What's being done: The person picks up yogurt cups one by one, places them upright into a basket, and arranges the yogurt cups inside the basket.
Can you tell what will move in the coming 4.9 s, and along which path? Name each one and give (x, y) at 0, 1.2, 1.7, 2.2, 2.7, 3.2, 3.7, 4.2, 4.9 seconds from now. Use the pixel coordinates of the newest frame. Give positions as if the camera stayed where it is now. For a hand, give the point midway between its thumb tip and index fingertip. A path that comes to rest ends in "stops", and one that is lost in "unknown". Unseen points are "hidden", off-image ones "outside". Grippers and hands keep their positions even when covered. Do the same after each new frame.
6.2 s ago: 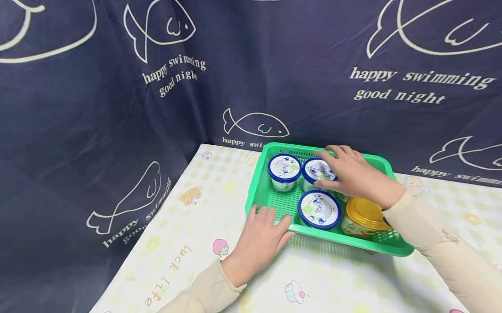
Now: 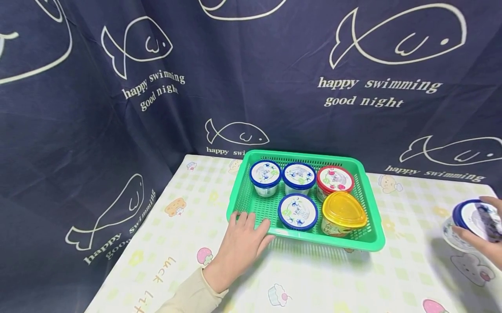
white yogurt cup with blue-rimmed lid: (473, 224) (445, 205) (429, 197) (408, 191) (384, 187) (354, 184) (319, 184) (304, 177) (279, 173)
right hand: (476, 207) (445, 193) (432, 190) (402, 186) (380, 186) (349, 185) (311, 186) (299, 178) (274, 173)

